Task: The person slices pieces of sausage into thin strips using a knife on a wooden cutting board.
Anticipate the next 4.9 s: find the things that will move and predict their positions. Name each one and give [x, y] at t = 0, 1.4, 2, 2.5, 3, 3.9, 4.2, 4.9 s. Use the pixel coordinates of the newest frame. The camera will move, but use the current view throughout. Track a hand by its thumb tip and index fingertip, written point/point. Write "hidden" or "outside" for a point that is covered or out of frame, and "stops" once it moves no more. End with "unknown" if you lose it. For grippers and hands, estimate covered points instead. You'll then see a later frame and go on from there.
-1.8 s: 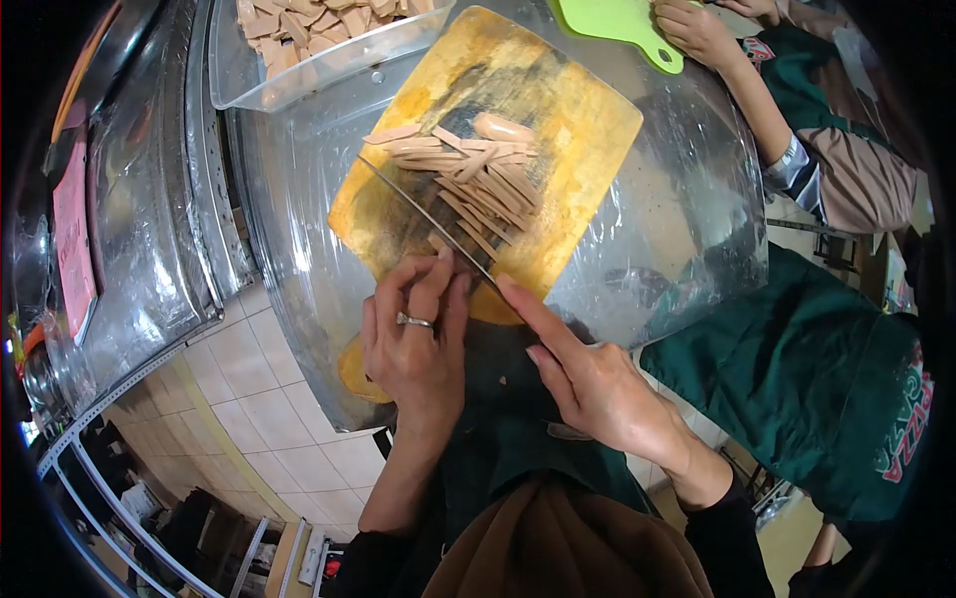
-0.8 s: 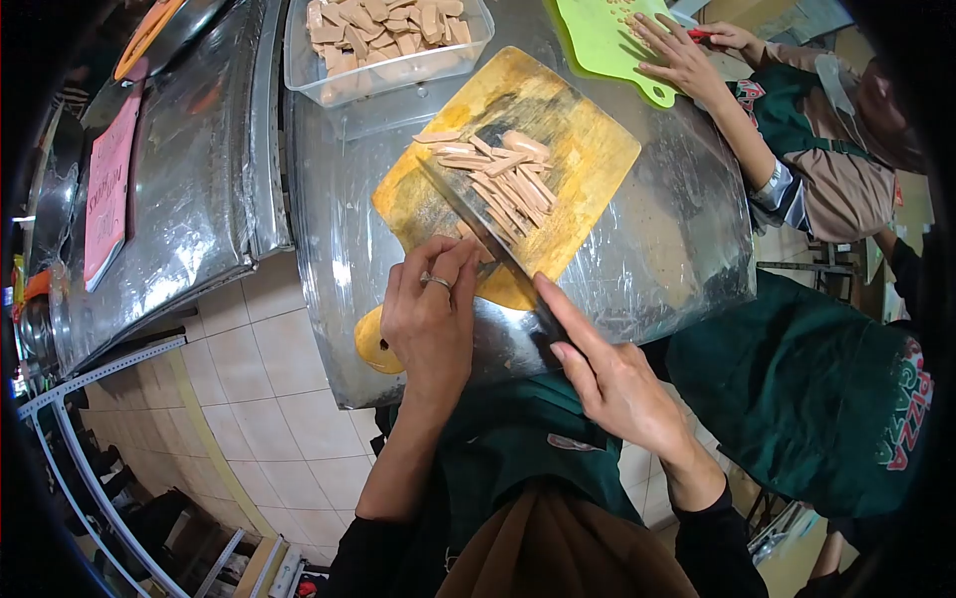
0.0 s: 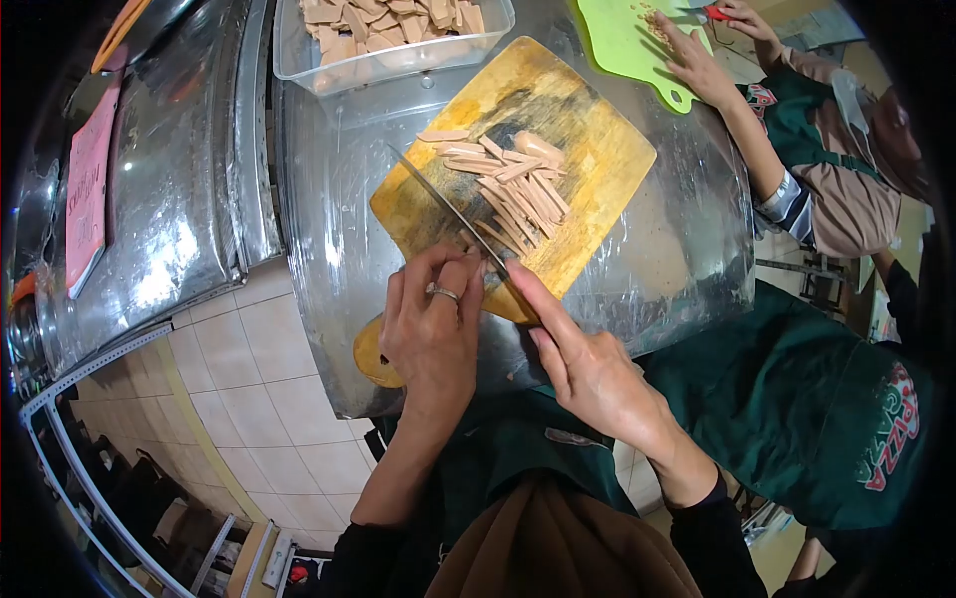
kitchen knife with black handle: [480, 239] [547, 292] [547, 253] [546, 262] [535, 274] [530, 302] [520, 305] [513, 247]
rounded sausage slice: [539, 148] [544, 150] [529, 92] [465, 255] [467, 254] [492, 277] stops
left hand: [474, 274]/[472, 257] [536, 144]/[531, 120] [541, 120]/[520, 91] [446, 267]/[426, 247] [478, 275]/[461, 240] [494, 293]/[488, 269] [489, 293]/[486, 274] [495, 296]/[491, 265]
right hand: [537, 342]/[524, 260] [584, 371]/[579, 306] [577, 339]/[568, 269] [585, 341]/[578, 268] [585, 366]/[577, 295] [592, 395]/[577, 333] [598, 404]/[576, 333] [575, 333]/[560, 257]

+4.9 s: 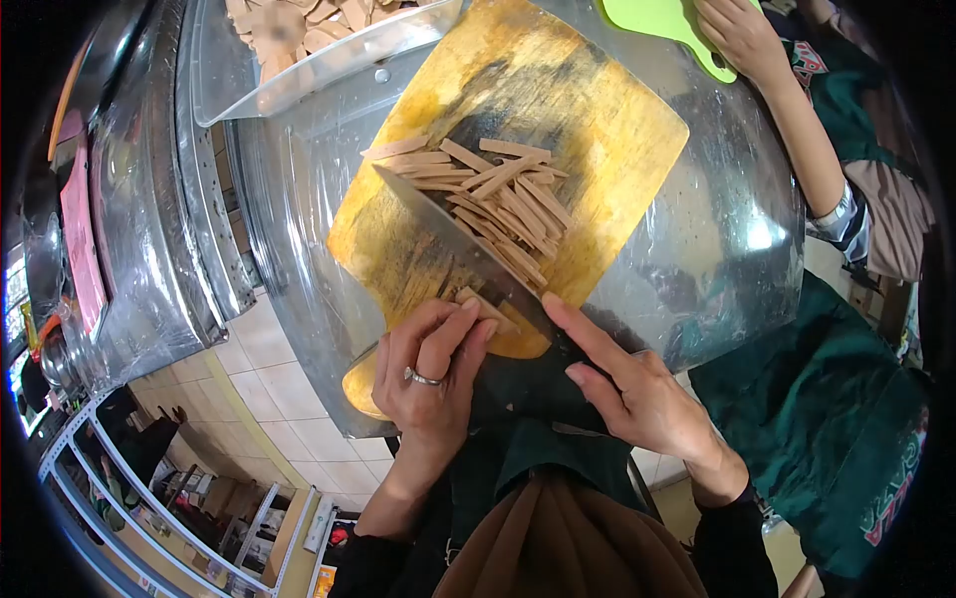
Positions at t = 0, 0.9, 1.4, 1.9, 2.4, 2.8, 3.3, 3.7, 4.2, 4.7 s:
kitchen knife with black handle: [499, 277] [472, 282] [501, 316] [505, 319] [453, 270] [483, 291] [488, 312] [484, 307] [451, 269] [501, 303]
left hand: [484, 326]/[470, 303] [483, 323]/[471, 308] [477, 323]/[466, 314] [476, 325]/[467, 317] [476, 324]/[467, 316] [471, 324]/[461, 320] [468, 325]/[460, 320] [471, 327]/[463, 318] [471, 322]/[463, 311] [415, 265]/[397, 241]
right hand: [573, 375]/[555, 293] [551, 374]/[526, 300] [575, 412]/[547, 349] [579, 422]/[554, 359] [540, 376]/[504, 301] [564, 391]/[533, 319] [565, 407]/[536, 346] [554, 406]/[526, 336] [530, 351]/[491, 264] [569, 375]/[556, 325]

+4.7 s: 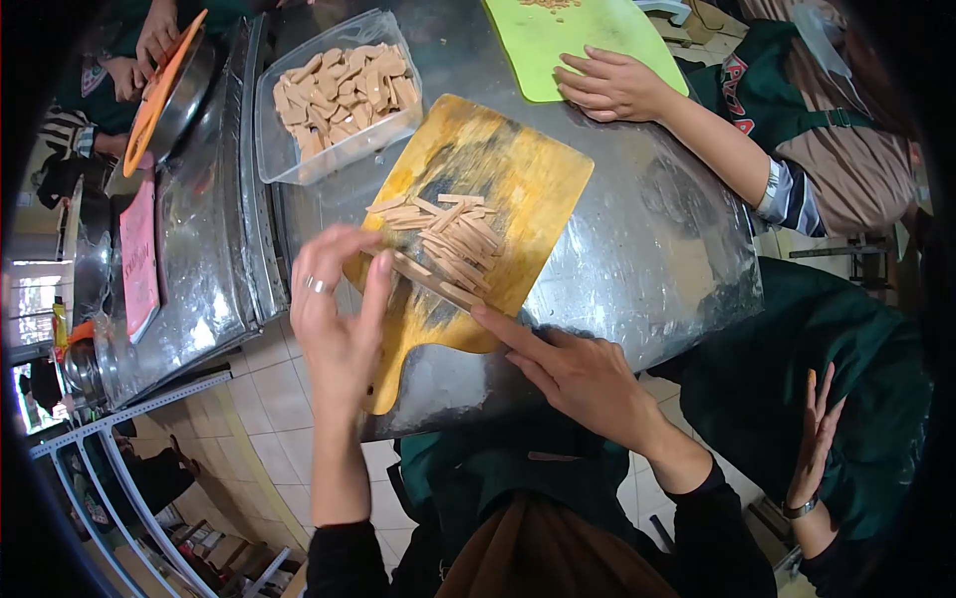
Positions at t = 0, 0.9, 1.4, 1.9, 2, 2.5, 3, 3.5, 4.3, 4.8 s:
kitchen knife with black handle: [453, 296] [472, 301] [471, 301] [484, 264] [482, 266] [478, 278] [461, 305] [463, 313] [461, 321] [462, 322]
flat sausage slice: hidden hidden [500, 220] [386, 229] [390, 276] [414, 323] [422, 309] [409, 327] [425, 307] [424, 305]
pile of thin sausage strips: [453, 236] [453, 236] [453, 236] [457, 218] [457, 219] [457, 221] [485, 248] stops
left hand: [391, 262]/[380, 245] [470, 245]/[486, 219] [479, 239]/[477, 219] [385, 247]/[365, 245] [391, 283]/[373, 285] [427, 315]/[410, 305] [428, 322]/[422, 310] [429, 319]/[402, 302] [434, 320]/[408, 301] [437, 325]/[411, 304]
right hand: [518, 361]/[488, 305] [528, 361]/[498, 308] [525, 357]/[498, 306] [540, 325]/[508, 264] [542, 339]/[515, 272] [543, 348]/[514, 286] [530, 375]/[496, 313] [545, 383]/[505, 323] [543, 393]/[499, 332] [532, 390]/[487, 322]

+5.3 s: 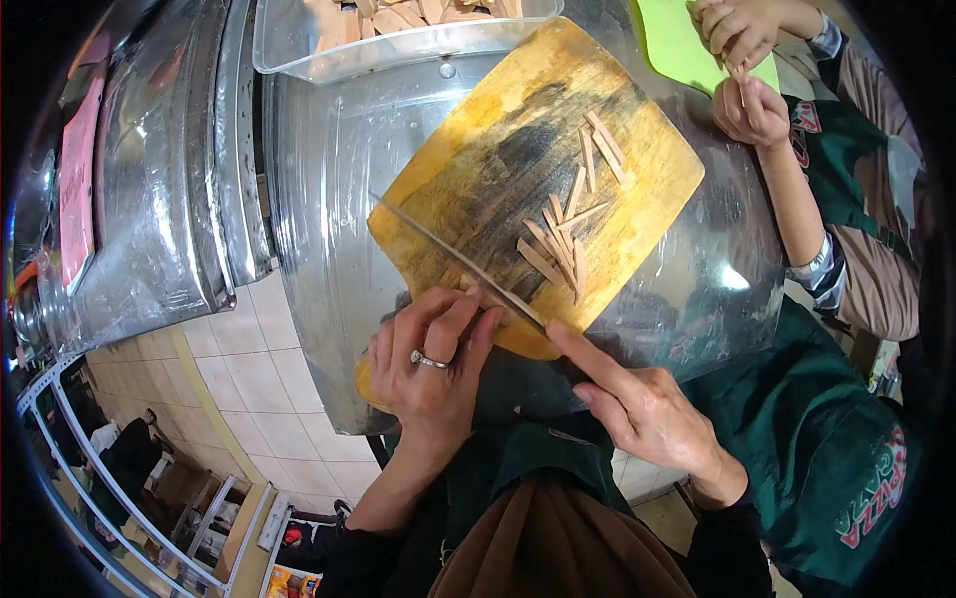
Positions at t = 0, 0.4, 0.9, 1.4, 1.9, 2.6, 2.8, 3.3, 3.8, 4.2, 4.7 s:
kitchen knife with black handle: [500, 295] [501, 299] [488, 270] [503, 293] [508, 303] [468, 269] [497, 271] [502, 304] [457, 269] [553, 254] [641, 237]
flat sausage slice: [481, 295] [479, 292] [487, 296] [484, 297] [485, 300] [483, 298] [485, 299] [481, 300] [473, 298] [496, 302] [569, 210]
pile of thin sausage strips: [568, 224] [568, 224] [568, 224] [568, 224] [568, 224] [568, 224] [568, 224] [568, 224] [568, 224] [569, 204] [597, 170]
left hand: [490, 315]/[474, 291] [490, 314]/[475, 295] [485, 313]/[471, 296] [485, 313]/[470, 299] [485, 314]/[474, 299] [483, 314]/[472, 300] [482, 314]/[471, 301] [477, 314]/[469, 304] [473, 313]/[468, 305] [488, 314]/[481, 297] [559, 218]/[540, 193]
right hand: [579, 389]/[556, 315] [576, 400]/[554, 329] [564, 365]/[538, 291] [575, 389]/[552, 327] [582, 402]/[559, 338] [547, 358]/[521, 280] [567, 370]/[545, 290] [576, 406]/[551, 339] [547, 375]/[517, 299] [608, 351]/[600, 280] [662, 297]/[691, 223]

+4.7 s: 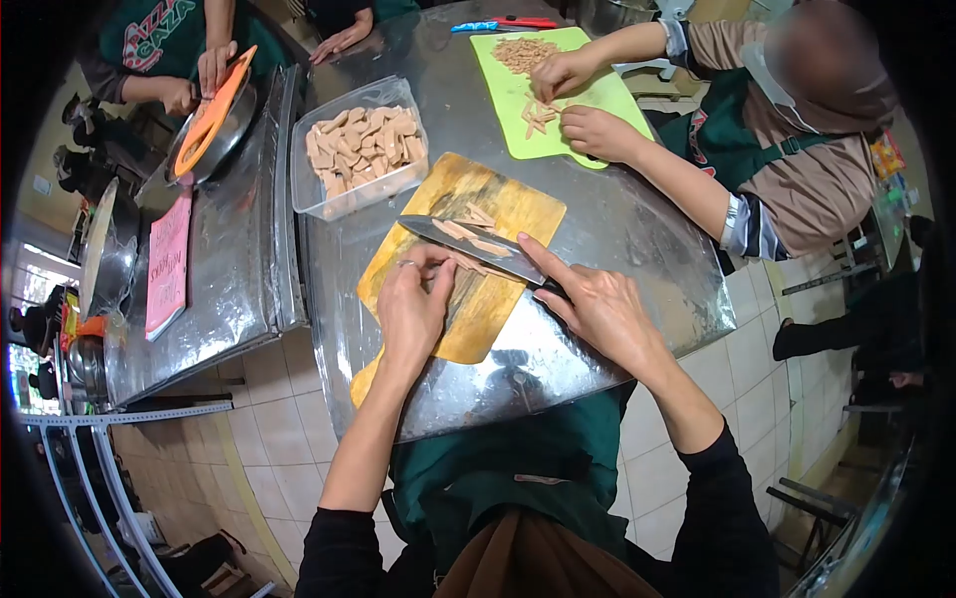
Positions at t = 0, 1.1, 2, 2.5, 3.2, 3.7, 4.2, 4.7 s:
kitchen knife with black handle: [497, 259] [501, 319] [534, 298] [560, 293] [570, 310] [567, 315] [537, 303] [529, 300]
handful of sausage slices: hidden hidden hidden hidden [374, 152] [339, 116] [408, 277] [404, 283]
left hand: [455, 268]/[440, 256] [412, 218]/[407, 212] [460, 212]/[443, 184] [412, 170]/[384, 114] [387, 150]/[384, 132] [357, 118]/[356, 121] [413, 287]/[410, 266] [413, 315]/[402, 271]
right hand: [542, 298]/[524, 237] [555, 363]/[532, 319] [590, 348]/[572, 294] [605, 356]/[597, 301] [608, 374]/[603, 323] [605, 380]/[600, 328] [588, 373]/[580, 321] [575, 368]/[568, 317]

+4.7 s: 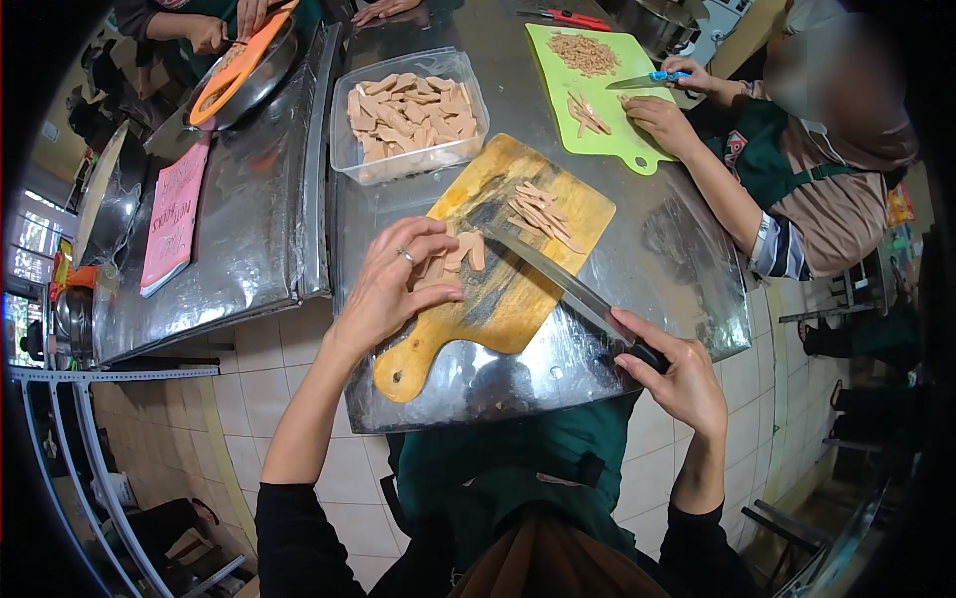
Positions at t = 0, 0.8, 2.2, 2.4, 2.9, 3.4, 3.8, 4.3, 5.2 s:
kitchen knife with black handle: [580, 292] [599, 301] [542, 359] [538, 365] [523, 353] [520, 333] [514, 331] [523, 341] [505, 330]
left hand: [456, 294]/[450, 245] [506, 295]/[504, 282] [504, 351]/[494, 327] [503, 355]/[493, 329] [505, 357]/[497, 333] [506, 349]/[499, 327] stops
right hand: [618, 365]/[617, 313] [628, 368]/[627, 320] [602, 441]/[582, 383] [605, 459]/[582, 386] [593, 438]/[565, 363] [583, 404]/[559, 350] [580, 399]/[555, 344] [583, 408]/[561, 350] [579, 397]/[552, 350]

